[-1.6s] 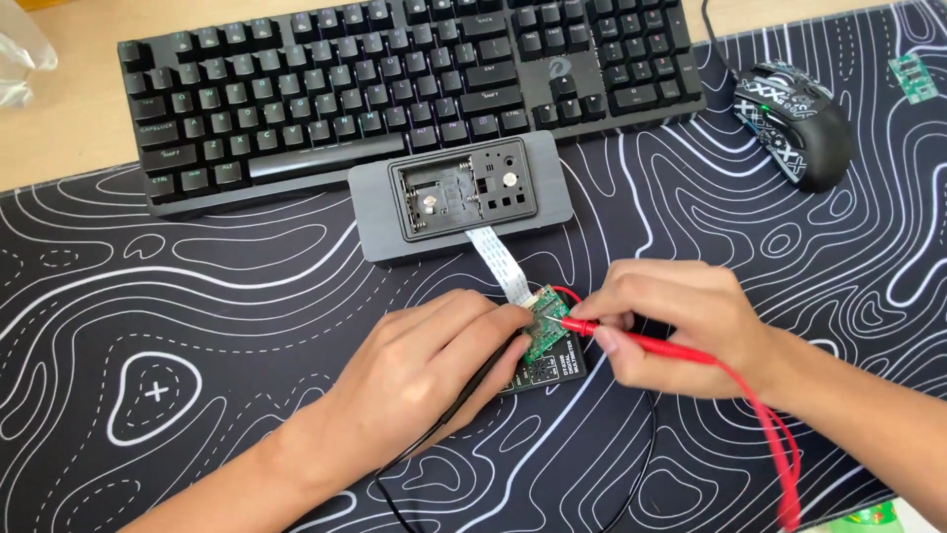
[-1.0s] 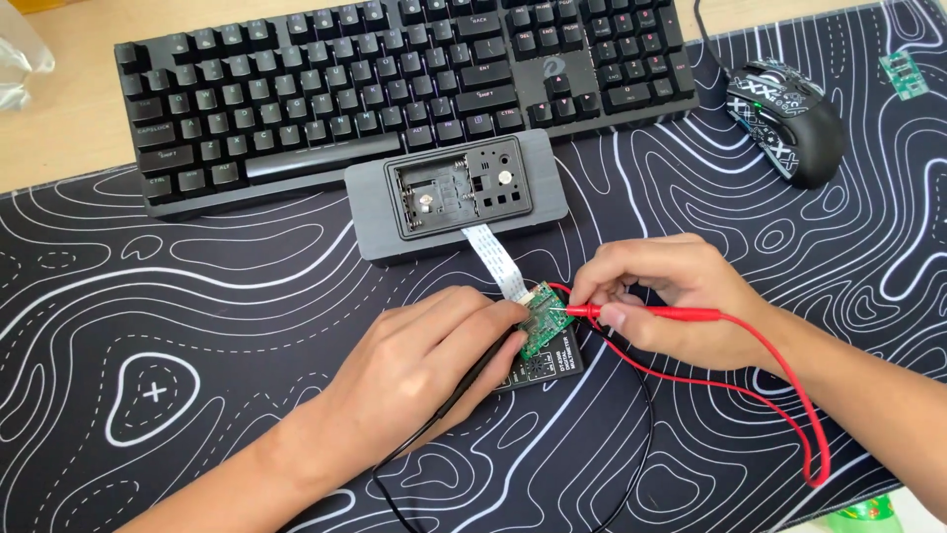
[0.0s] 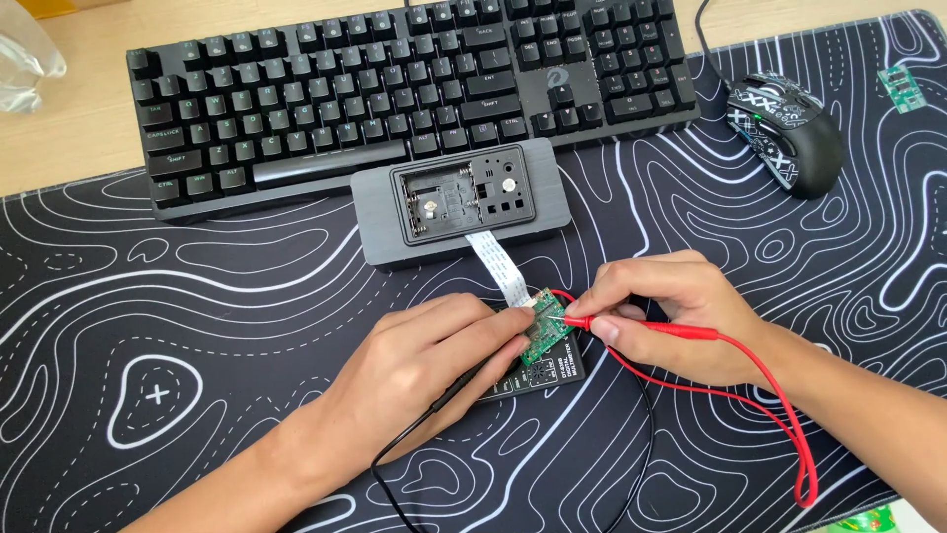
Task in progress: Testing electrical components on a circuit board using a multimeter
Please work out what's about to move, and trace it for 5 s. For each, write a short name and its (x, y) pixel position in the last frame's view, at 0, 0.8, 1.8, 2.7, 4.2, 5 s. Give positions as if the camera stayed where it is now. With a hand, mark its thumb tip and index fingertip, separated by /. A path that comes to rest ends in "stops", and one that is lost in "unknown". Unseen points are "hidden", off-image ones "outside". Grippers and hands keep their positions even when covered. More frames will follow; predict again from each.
red multimeter probe: (639, 327) (643, 328) (624, 301) (624, 301) (633, 328) (622, 356)
right hand: (593, 326)/(570, 317) (597, 315)/(573, 331) (597, 307)/(566, 312) (595, 301)/(572, 305) (597, 323)/(573, 329) (587, 362)/(553, 340)

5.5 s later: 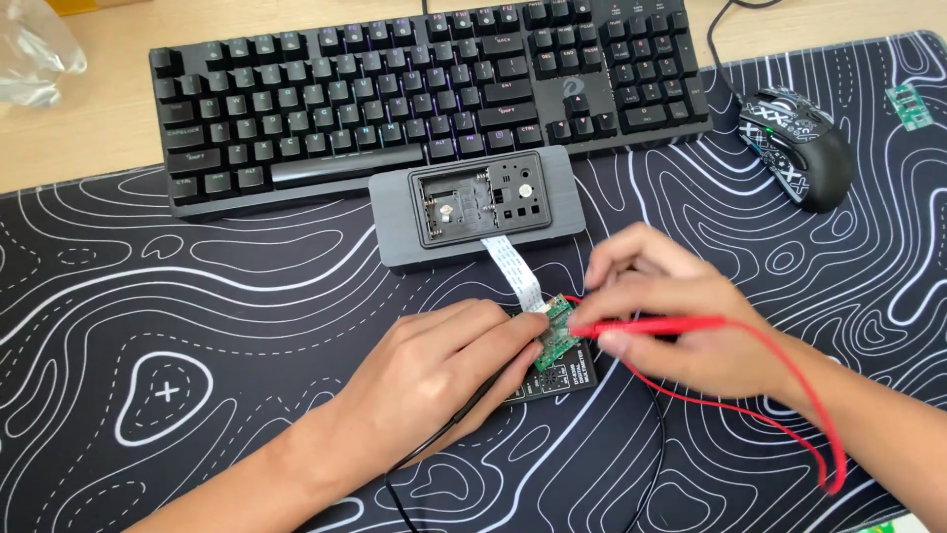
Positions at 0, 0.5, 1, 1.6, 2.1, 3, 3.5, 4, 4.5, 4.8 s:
red multimeter probe: (645, 327) (638, 323) (636, 319) (648, 308) (652, 297) (637, 289) (639, 285) stops
black multimeter probe: (482, 391) (483, 394) (485, 392) (485, 392) (484, 394) (486, 379) (491, 369) (480, 372) (475, 381) (478, 382)
left hand: (538, 346)/(544, 327) (535, 344)/(542, 322) (538, 347)/(544, 322) (539, 349)/(544, 324) (538, 350)/(544, 325) (532, 351)/(542, 331) (531, 353)/(540, 325) (526, 354)/(531, 331) (523, 357)/(521, 350) (525, 356)/(526, 348)
right hand: (600, 342)/(571, 325) (601, 337)/(570, 321) (598, 335)/(567, 318) (603, 320)/(583, 312) (603, 313)/(604, 301) (601, 310)/(600, 297) (601, 308)/(600, 295) stops

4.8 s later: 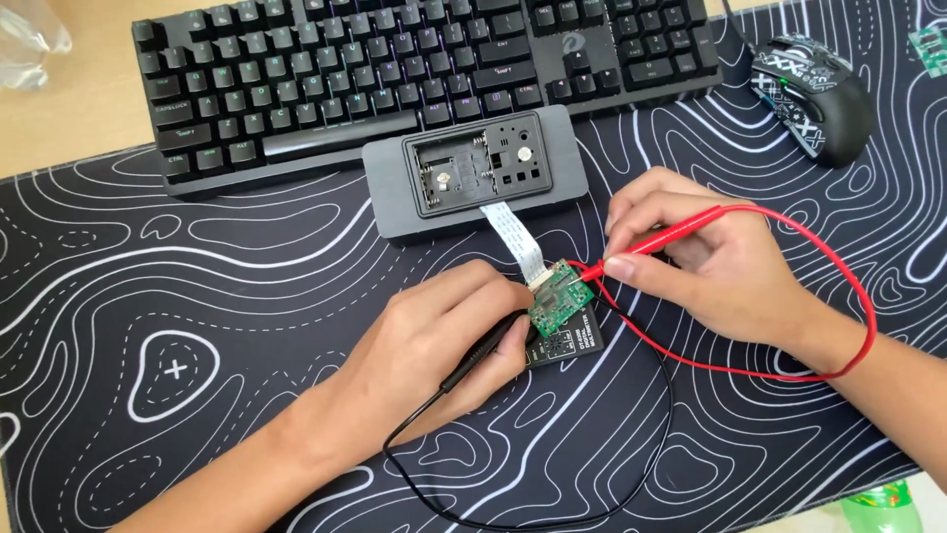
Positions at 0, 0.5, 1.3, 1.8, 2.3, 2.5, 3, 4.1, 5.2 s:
red multimeter probe: (651, 244) (649, 246) (652, 244) (642, 262) (642, 246) (646, 236) (639, 226) (738, 181) (773, 246)
right hand: (611, 267)/(608, 257) (611, 266)/(608, 258) (611, 264)/(609, 256) (599, 286)/(597, 273) (604, 273)/(598, 262) (608, 262)/(606, 256) (610, 263)/(612, 241) (730, 231)/(671, 168) (776, 263)/(722, 219)

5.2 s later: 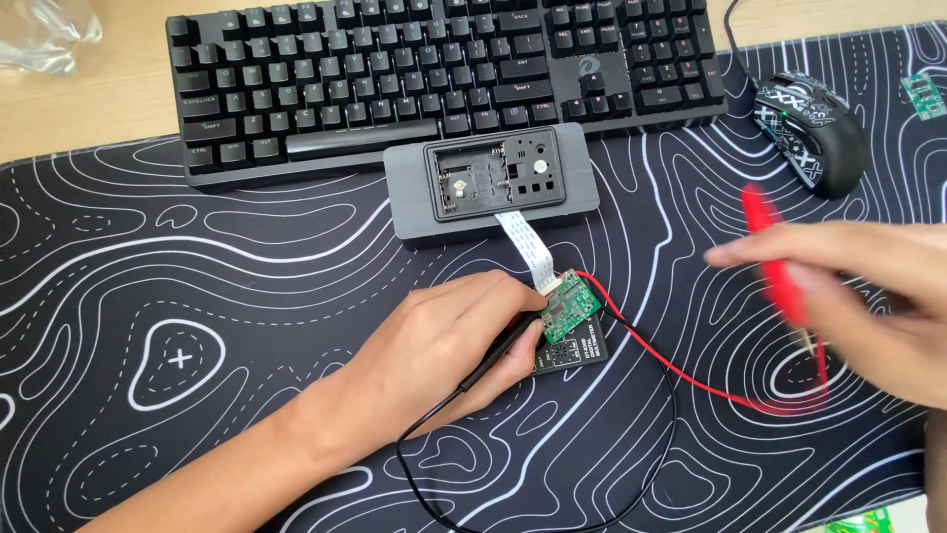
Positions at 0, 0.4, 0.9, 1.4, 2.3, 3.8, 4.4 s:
red multimeter probe: (777, 266) (838, 249) (915, 159) (675, 297) (655, 266) stops
right hand: (779, 283)/(729, 238) (784, 272)/(842, 237) (943, 201)/(908, 206) (650, 297)/(638, 284) (637, 267)/(615, 266) (635, 276)/(621, 277) (637, 278)/(624, 274)

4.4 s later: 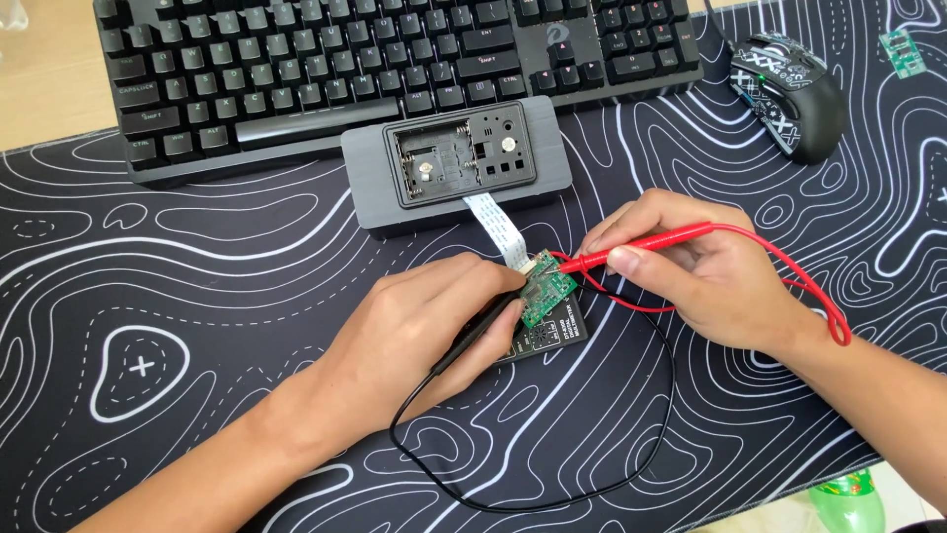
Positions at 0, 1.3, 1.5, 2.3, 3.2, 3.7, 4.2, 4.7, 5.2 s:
left hand: (519, 307)/(518, 293) (514, 306)/(514, 296) (517, 308)/(521, 294) (514, 307)/(517, 298) (513, 307)/(516, 296) (514, 307)/(512, 297) (517, 309)/(527, 283) (519, 309)/(536, 277) (522, 303)/(539, 270)

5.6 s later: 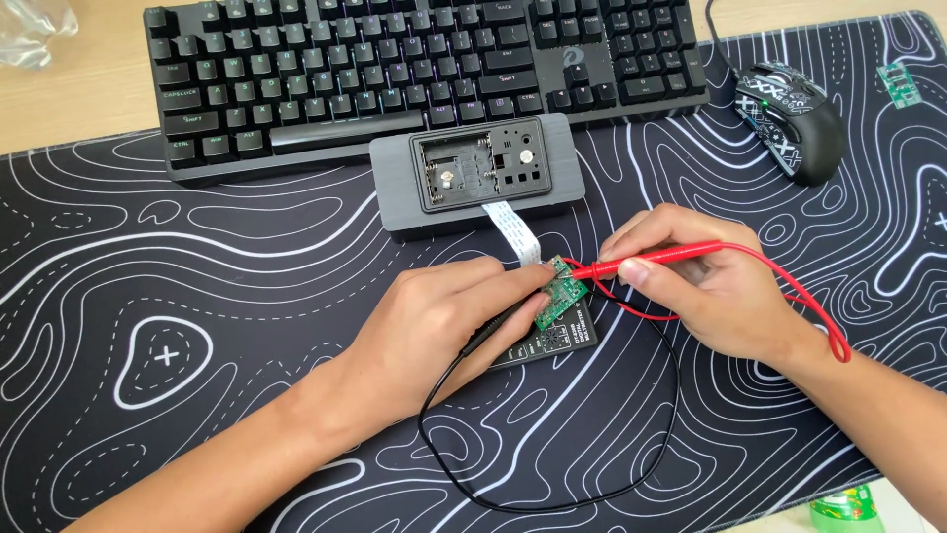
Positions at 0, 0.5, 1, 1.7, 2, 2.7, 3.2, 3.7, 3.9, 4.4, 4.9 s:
red multimeter probe: (645, 261) (646, 259) (646, 259) (644, 260) (644, 260) (644, 258) (644, 255) (639, 251) (637, 247) stops
black multimeter probe: (491, 327) (491, 337) (494, 340) (483, 323) (481, 323) (472, 323) (481, 329) (473, 342) (472, 343) (487, 344) (480, 337)
left hand: (541, 304)/(558, 272) (545, 302)/(554, 285) (549, 302)/(560, 283) (535, 306)/(551, 282) (532, 308)/(548, 286) (527, 314)/(546, 291) (524, 318)/(544, 286) (537, 301)/(550, 275) (536, 301)/(547, 280) (535, 307)/(544, 286) (526, 316)/(537, 297)
right hand: (623, 265)/(610, 260) (626, 262)/(614, 260) (626, 263)/(614, 260) (624, 264)/(610, 260) (623, 265)/(610, 260) (623, 264)/(609, 260) (622, 262)/(606, 258) (615, 253)/(588, 255) (610, 252)/(584, 256) stops

